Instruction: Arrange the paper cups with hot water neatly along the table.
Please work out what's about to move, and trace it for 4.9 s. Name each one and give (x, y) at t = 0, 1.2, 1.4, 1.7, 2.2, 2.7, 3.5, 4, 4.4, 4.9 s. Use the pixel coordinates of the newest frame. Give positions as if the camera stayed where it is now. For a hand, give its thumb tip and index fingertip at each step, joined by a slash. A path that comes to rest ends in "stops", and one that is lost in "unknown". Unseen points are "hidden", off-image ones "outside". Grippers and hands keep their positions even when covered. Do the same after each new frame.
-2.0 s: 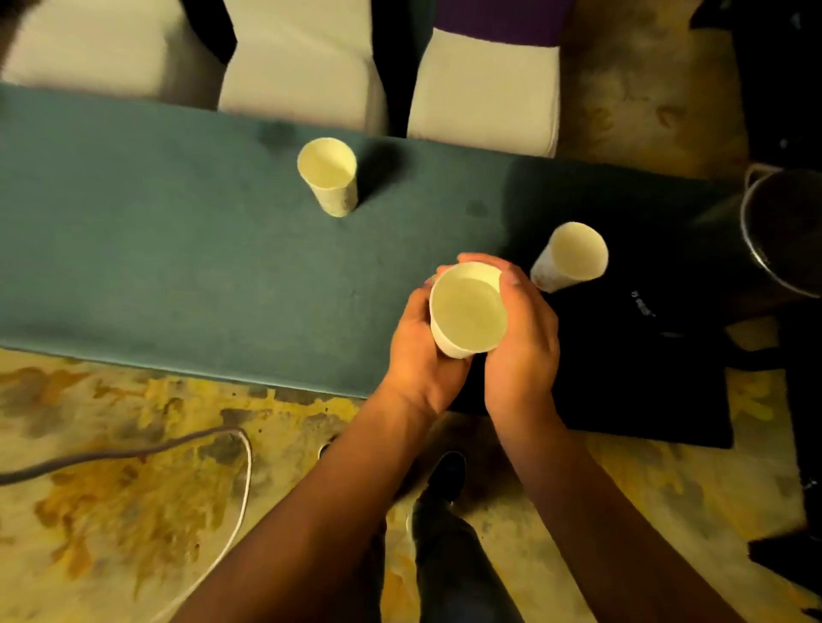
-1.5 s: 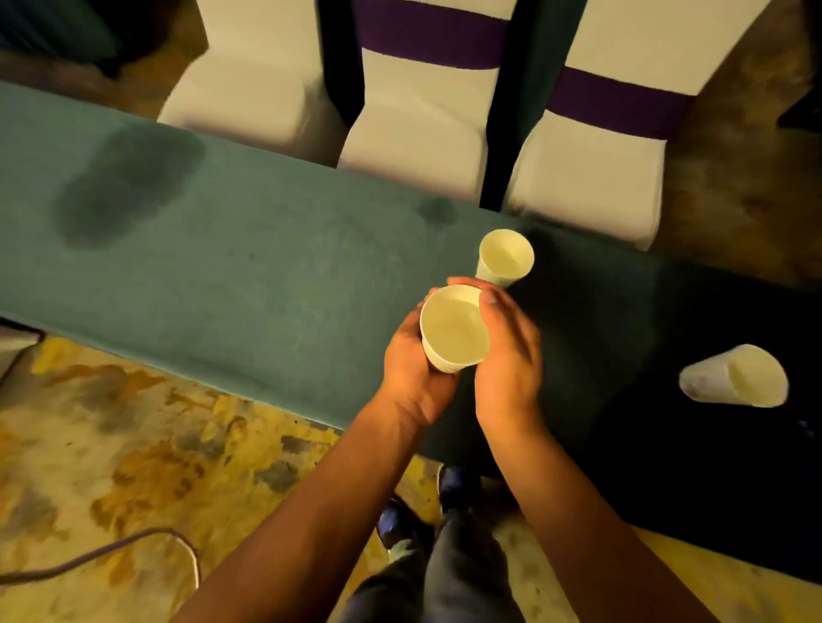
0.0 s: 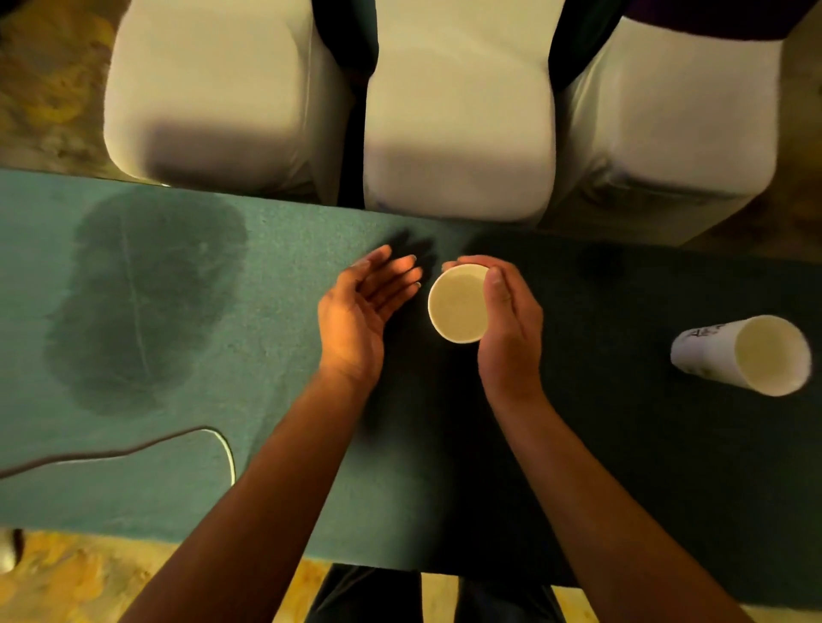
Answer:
white paper cup: outside outside outside outside outside outside outside outside (361, 494) (179, 316)
left hand: (369, 267)/(392, 256) outside outside outside outside outside outside (544, 587)/(567, 563) (346, 446)/(372, 387) (165, 289)/(231, 254)
right hand: (494, 272)/(463, 266) outside outside outside outside outside outside outside/(579, 606) (395, 480)/(325, 442) (182, 290)/(157, 272)

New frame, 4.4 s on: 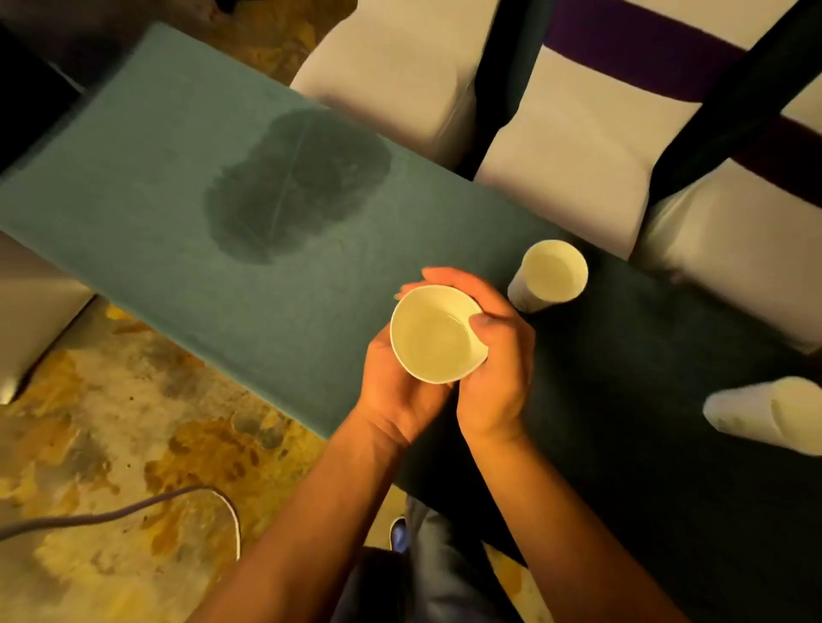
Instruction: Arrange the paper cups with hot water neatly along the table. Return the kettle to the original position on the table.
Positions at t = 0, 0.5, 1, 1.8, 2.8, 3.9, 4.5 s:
white paper cup: (437, 334) (350, 174) (304, 92) (300, 129) (300, 129) hidden hidden
left hand: (433, 304)/(455, 292) (346, 155)/(384, 166) (270, 102)/(294, 84) (237, 93)/(264, 85) (627, 86)/(714, 55) unknown
right hand: (479, 316)/(435, 274) (371, 149)/(349, 140) (343, 97)/(315, 68) (330, 93)/(318, 84) outside unknown

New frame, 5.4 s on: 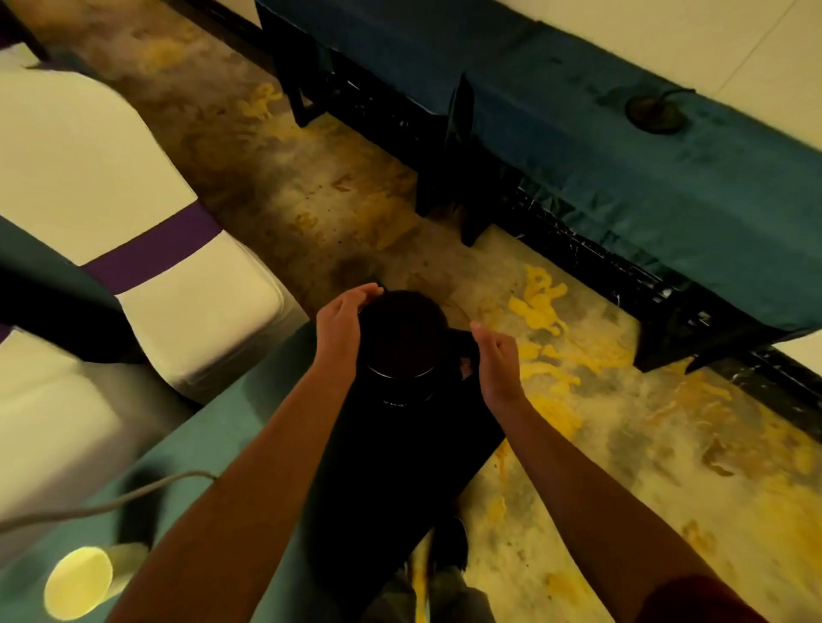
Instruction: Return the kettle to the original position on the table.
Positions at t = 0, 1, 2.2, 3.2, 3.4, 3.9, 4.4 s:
black electric kettle: (405, 347) (471, 308) outside outside (749, 6) (708, 41) (691, 61)
left hand: (361, 295)/(384, 292) (435, 194)/(478, 197) outside outside outside outside outside/(715, 9)
right hand: (471, 322)/(469, 361) (543, 332)/(560, 319) outside outside (797, 19)/outside (746, 66)/(763, 42) (720, 83)/(734, 71)

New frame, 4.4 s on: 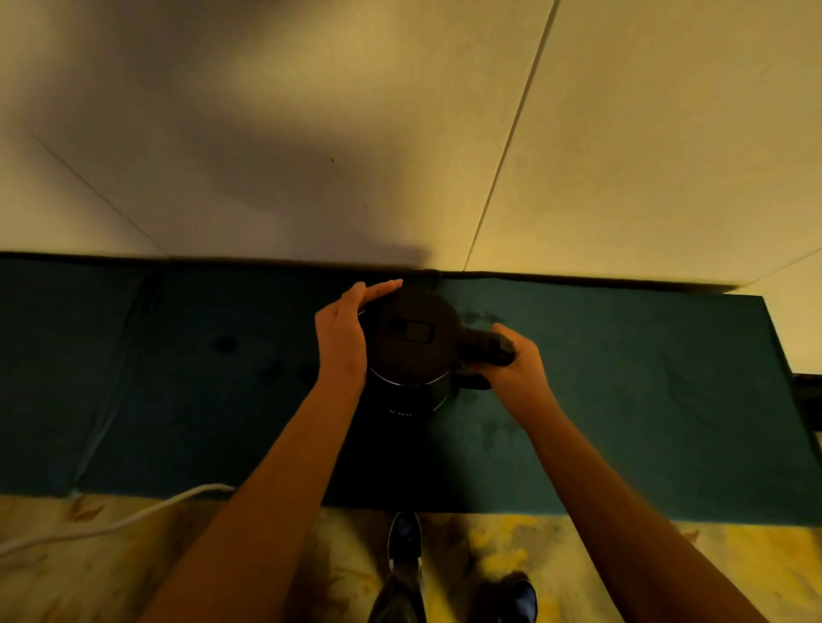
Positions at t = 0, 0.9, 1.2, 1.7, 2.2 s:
black electric kettle: (411, 349) (422, 341) (418, 339) (415, 333) (416, 344)
left hand: (358, 286)/(392, 285) (374, 275)/(397, 277) (369, 280)/(392, 279) (362, 271)/(386, 272) (368, 288)/(393, 290)
right hand: (472, 364)/(482, 360) (484, 343)/(493, 347) (484, 340)/(495, 344) (478, 334)/(490, 335) (475, 351)/(484, 350)

